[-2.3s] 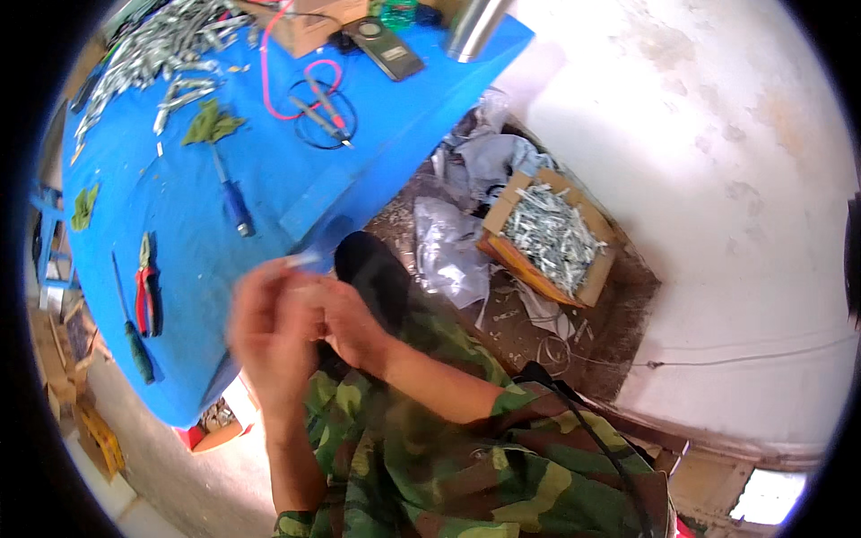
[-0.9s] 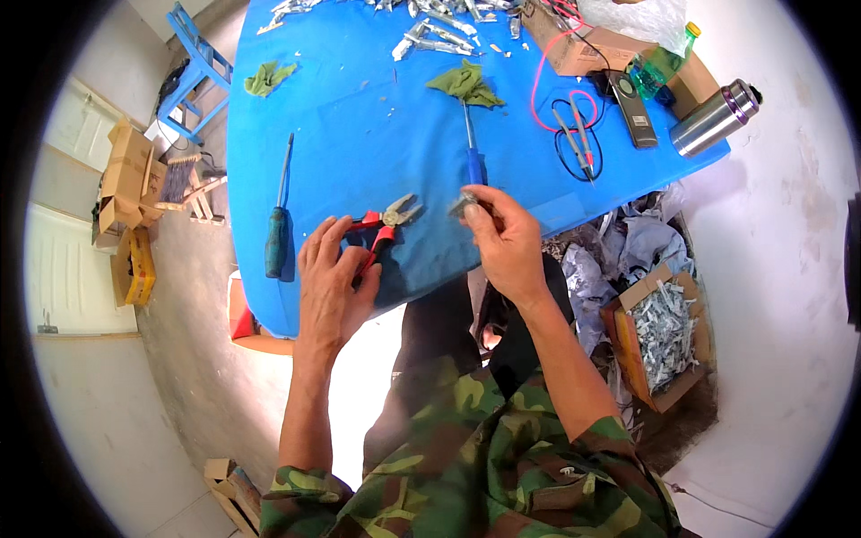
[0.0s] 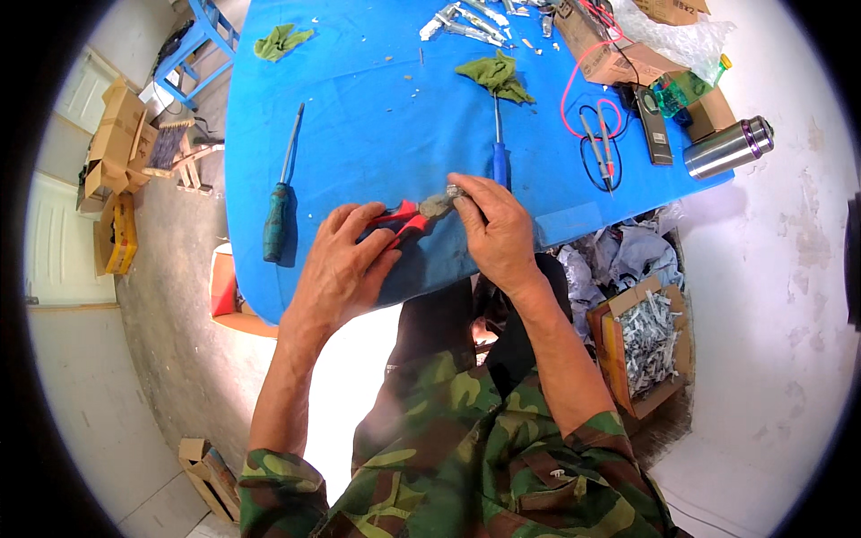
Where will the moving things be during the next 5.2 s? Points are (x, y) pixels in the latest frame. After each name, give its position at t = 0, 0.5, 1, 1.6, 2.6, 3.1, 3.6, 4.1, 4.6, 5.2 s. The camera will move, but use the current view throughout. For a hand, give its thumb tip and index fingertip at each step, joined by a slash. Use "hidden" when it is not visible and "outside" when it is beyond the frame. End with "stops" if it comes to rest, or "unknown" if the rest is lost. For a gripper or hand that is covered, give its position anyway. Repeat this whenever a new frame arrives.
gray test probe with black lead: (593, 147) (593, 147) (593, 147) (593, 147) (620, 165) (583, 212) (450, 180) (415, 130) (429, 126) (427, 128)
gray test probe with red lead: (605, 143) (605, 143) (605, 143) (605, 138) (632, 160) (596, 206) (560, 176) (540, 156) (537, 160) (533, 159)
left hand: (392, 257)/(388, 239) (392, 253)/(388, 238) (392, 248)/(388, 222) (431, 301)/(429, 288) (511, 295)/(504, 283) (592, 230)/(578, 229) (457, 175)/(453, 182) (414, 112)/(420, 121) (435, 120)/(435, 124) (436, 120)/(434, 125)
right hand: (462, 201)/(459, 179) (491, 206)/(492, 177) (547, 204)/(551, 180) (609, 158)/(616, 155) (618, 168)/(613, 178) (580, 240)/(577, 240) (537, 187)/(532, 190) (518, 163)/(514, 165) (512, 172)/(510, 170) (504, 169)/(503, 170)

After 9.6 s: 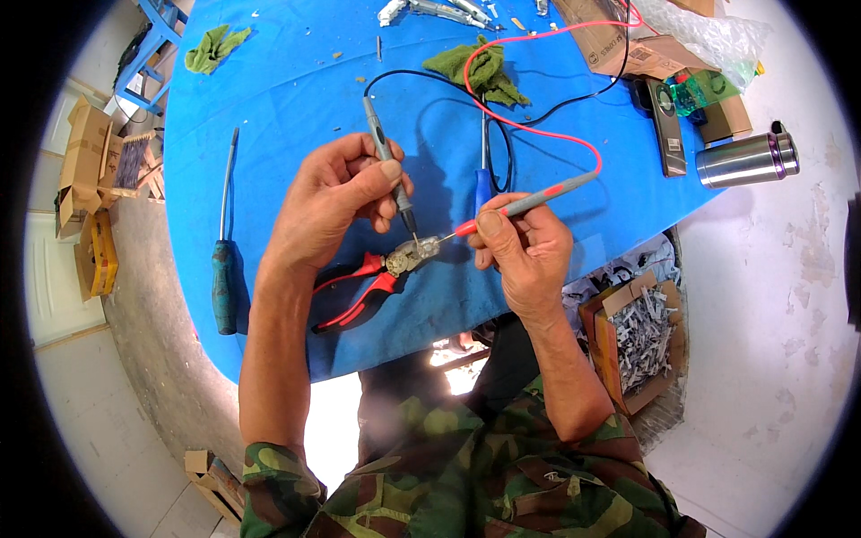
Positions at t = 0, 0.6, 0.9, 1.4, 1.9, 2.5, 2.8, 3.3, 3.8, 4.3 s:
gray test probe with black lead: (389, 165) (388, 165) (388, 165) (389, 166) (389, 166) (388, 167) (371, 163) (535, 211) (615, 209) (611, 163)
gray test probe with red lead: (525, 203) (523, 203) (524, 204) (525, 202) (525, 202) (522, 202) (522, 202) (565, 194) (625, 201) (627, 168)
right hand: (483, 215)/(482, 210) (484, 215)/(483, 211) (484, 216)/(483, 212) (483, 214)/(482, 211) (483, 215)/(482, 211) (480, 215)/(479, 211) (505, 210)/(485, 223) (546, 231)/(519, 232) (614, 215)/(608, 221) (621, 177)/(637, 162)

